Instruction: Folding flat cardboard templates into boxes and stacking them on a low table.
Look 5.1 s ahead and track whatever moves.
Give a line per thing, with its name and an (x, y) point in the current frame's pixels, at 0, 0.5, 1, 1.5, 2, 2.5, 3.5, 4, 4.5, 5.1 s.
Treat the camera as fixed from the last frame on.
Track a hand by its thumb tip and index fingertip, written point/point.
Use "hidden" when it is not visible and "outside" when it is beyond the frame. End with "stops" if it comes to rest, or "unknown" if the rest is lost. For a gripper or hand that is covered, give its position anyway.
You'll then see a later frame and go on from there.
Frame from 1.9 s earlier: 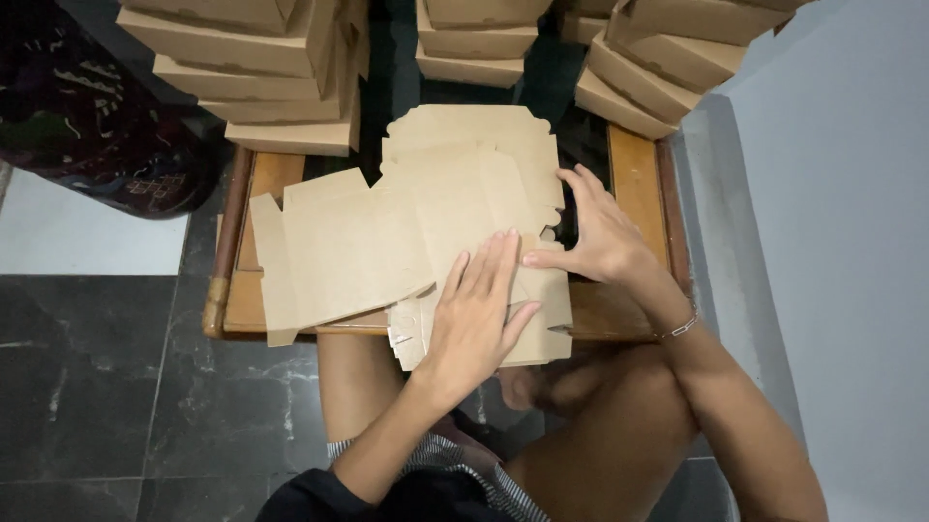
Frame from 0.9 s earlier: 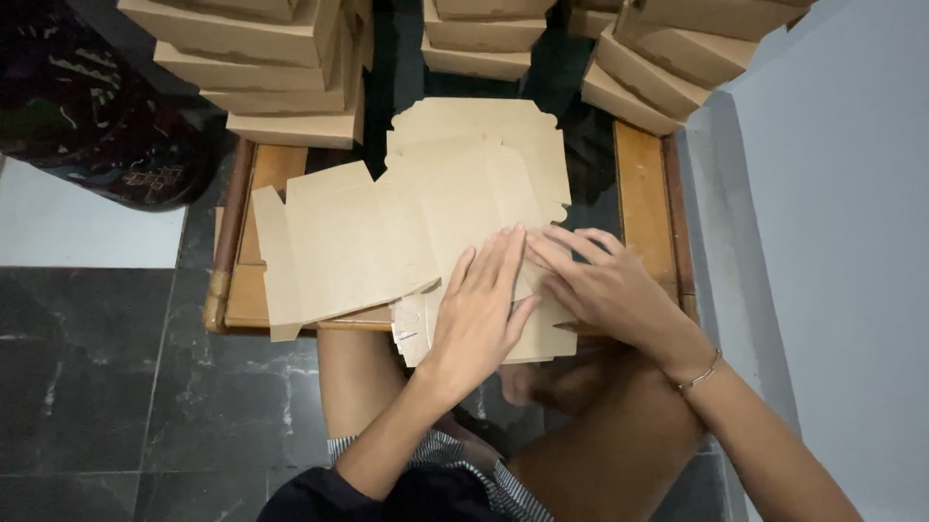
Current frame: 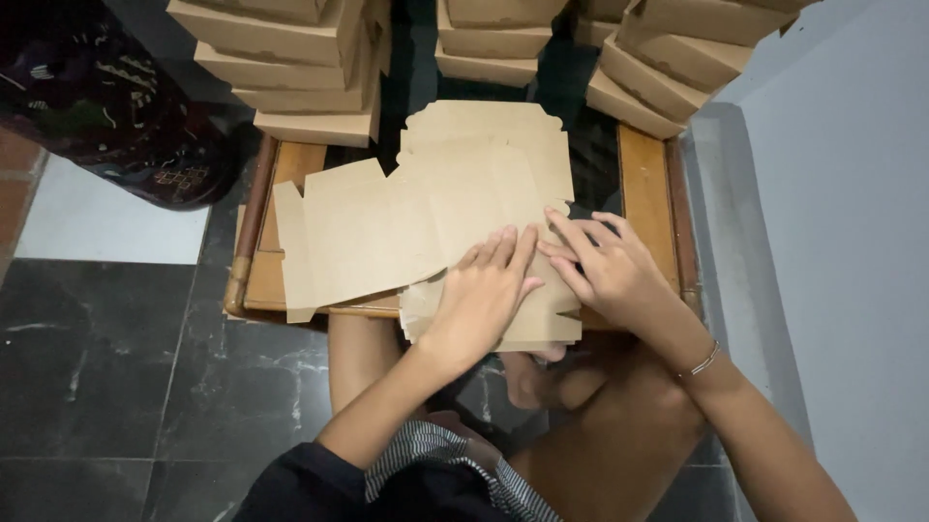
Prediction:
flat brown cardboard box template: (421, 220) (420, 219) (422, 215) (438, 205) (460, 142) (510, 265) (547, 231) (551, 219) (550, 222) (550, 227)
left hand: (540, 282)/(531, 223) (456, 247)/(459, 227) (317, 229)/(266, 190) (341, 223)/(327, 206) (405, 297)/(396, 280) (560, 487)/(578, 466) (419, 277)/(430, 246) (443, 282)/(442, 258) (447, 274)/(442, 263) (433, 269)/(434, 260)
right hand: (546, 260)/(543, 205) (554, 257)/(551, 238) (561, 239)/(568, 228) (569, 236)/(579, 225) (669, 210)/(698, 149) (601, 253)/(602, 242) (511, 228)/(507, 187) (465, 296)/(463, 251) (453, 284)/(458, 264) (447, 259)/(452, 263)

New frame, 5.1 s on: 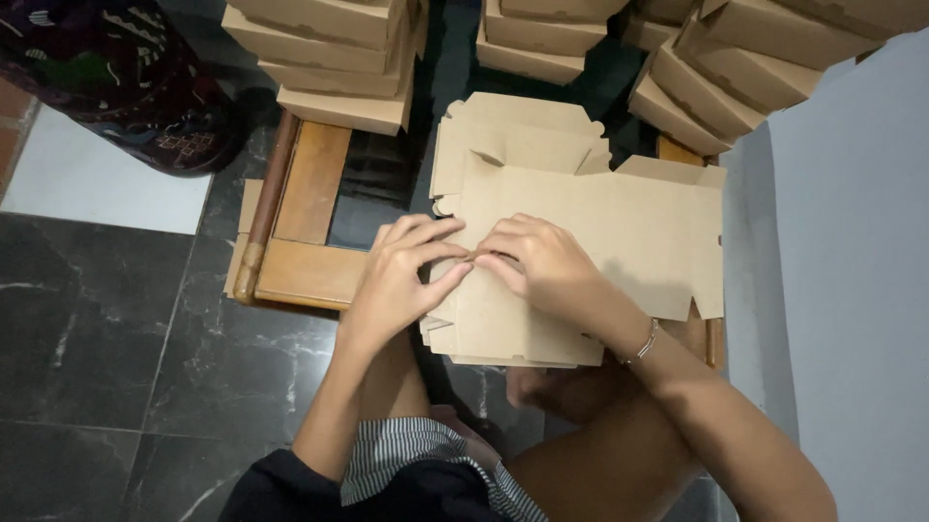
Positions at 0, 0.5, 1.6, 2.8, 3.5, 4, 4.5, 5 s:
left hand: (464, 266)/(466, 257) (460, 278)/(464, 257) (462, 265)/(464, 221) (509, 252)/(456, 162) (490, 252)/(480, 180) (473, 251)/(478, 186) (462, 247)/(475, 193) (467, 251)/(478, 194)
right hand: (481, 257)/(484, 262) (481, 271)/(482, 266) (476, 263)/(499, 221) (491, 243)/(522, 224) stops

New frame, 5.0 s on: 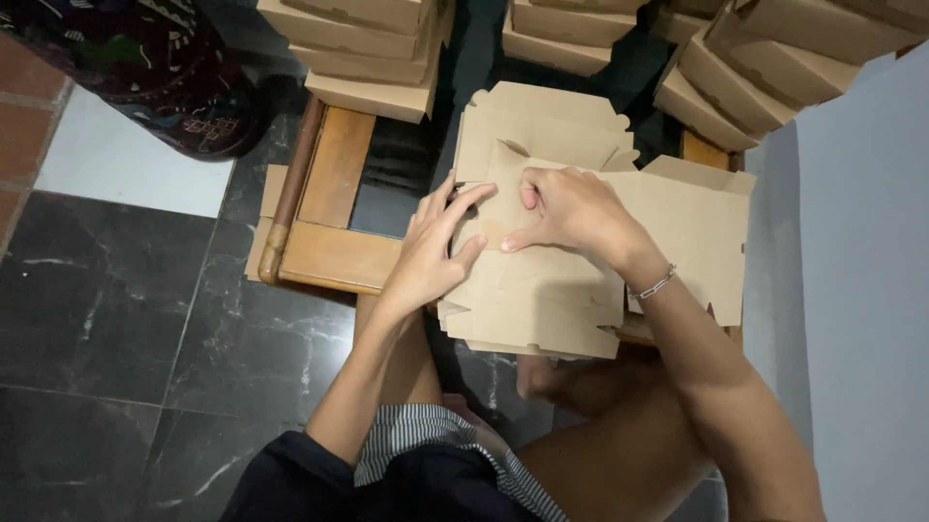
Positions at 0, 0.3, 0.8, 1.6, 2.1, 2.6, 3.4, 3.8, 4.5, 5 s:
flat brown cardboard box template: (604, 228) (604, 226) (610, 227) (599, 206) (591, 212) (578, 201) (574, 198) (576, 199) (576, 196) (579, 193)
left hand: (482, 241)/(495, 185) (488, 242)/(484, 176) (511, 251)/(520, 146) (505, 266)/(518, 184) (494, 267)/(491, 235) (487, 227)/(486, 215) (492, 261)/(499, 234) (500, 248)/(501, 236) (496, 231)/(486, 229) (498, 227)/(499, 196)
right hand: (506, 256)/(535, 212) (515, 255)/(538, 215) (533, 257)/(550, 218) (577, 229)/(584, 188) (546, 295)/(554, 224) (543, 270)/(539, 226) (525, 252)/(526, 238) (524, 243)/(521, 236) (525, 224)/(526, 228) (521, 224)/(521, 178)

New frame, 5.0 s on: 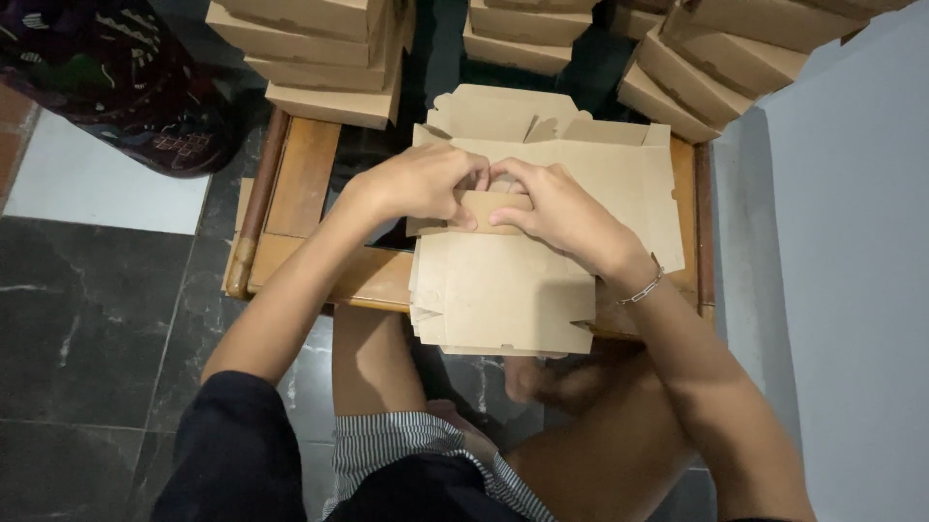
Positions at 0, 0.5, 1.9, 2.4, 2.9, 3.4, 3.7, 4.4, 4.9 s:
left hand: (469, 231)/(469, 200) (493, 246)/(496, 174) (481, 190)/(509, 169) (477, 186)/(502, 177) (480, 180)/(500, 174) (487, 197)/(502, 175) (493, 214)/(504, 175) (508, 234)/(518, 158) (531, 238)/(530, 159)
right hand: (488, 225)/(487, 181) (494, 236)/(513, 168) (483, 235)/(509, 164) (469, 236)/(505, 171) (455, 235)/(500, 165) (461, 234)/(500, 165) (484, 237)/(508, 168) (529, 223)/(534, 164) (534, 220)/(538, 165)

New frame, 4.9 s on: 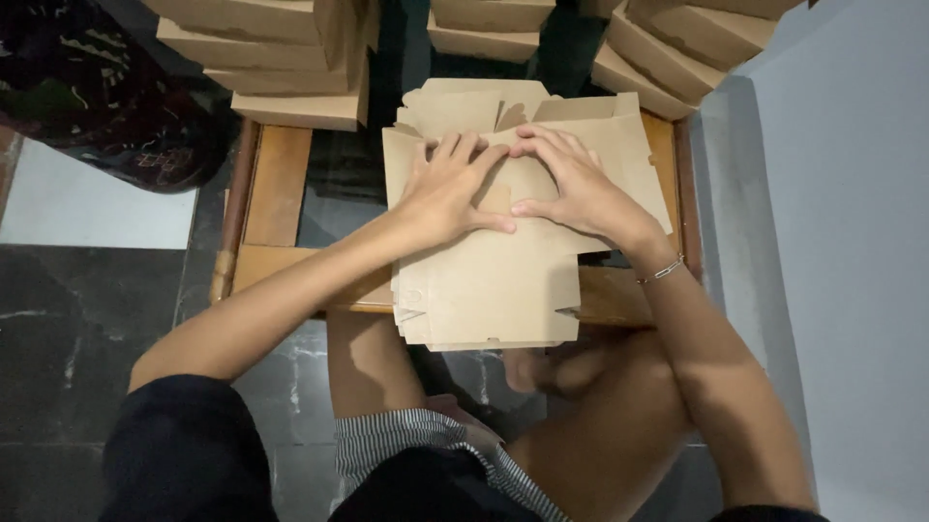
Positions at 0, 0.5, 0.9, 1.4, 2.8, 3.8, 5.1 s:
flat brown cardboard box template: (520, 178) (518, 175) (496, 180) (473, 181) (461, 187) stops
left hand: (510, 233)/(504, 152) (457, 235)/(467, 163) (418, 220)/(417, 201) (442, 234)/(442, 219) (461, 276)/(448, 253) (467, 233)/(466, 230) (469, 221)/(490, 170)
right hand: (511, 214)/(512, 158) (513, 214)/(514, 153) (497, 258)/(498, 178) (471, 267)/(485, 224) (480, 231)/(487, 235) (492, 229)/(507, 196) (478, 238)/(509, 197)

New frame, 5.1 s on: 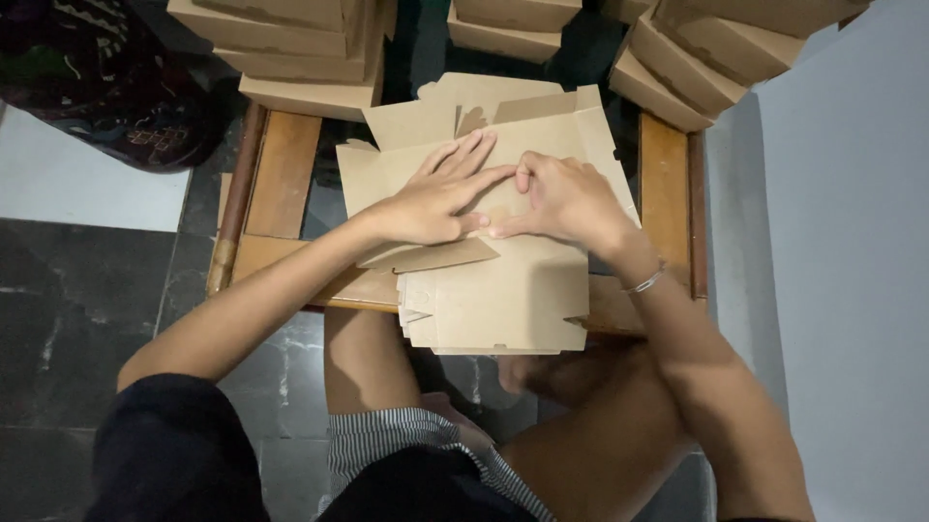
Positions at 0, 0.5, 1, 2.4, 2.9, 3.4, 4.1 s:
flat brown cardboard box template: (482, 181) (483, 179) (484, 174) (485, 173) (477, 176) (447, 212) (434, 182)
left hand: (484, 220)/(508, 169) (508, 227)/(509, 161) (525, 235)/(520, 133) (509, 232)/(518, 147) (510, 232)/(513, 152) (453, 260)/(460, 246) (508, 278)/(496, 237)
right hand: (493, 237)/(527, 197) (502, 222)/(525, 192) (507, 213)/(524, 189) (528, 220)/(544, 193) (533, 216)/(546, 183) (569, 206)/(569, 177) (535, 244)/(546, 186)

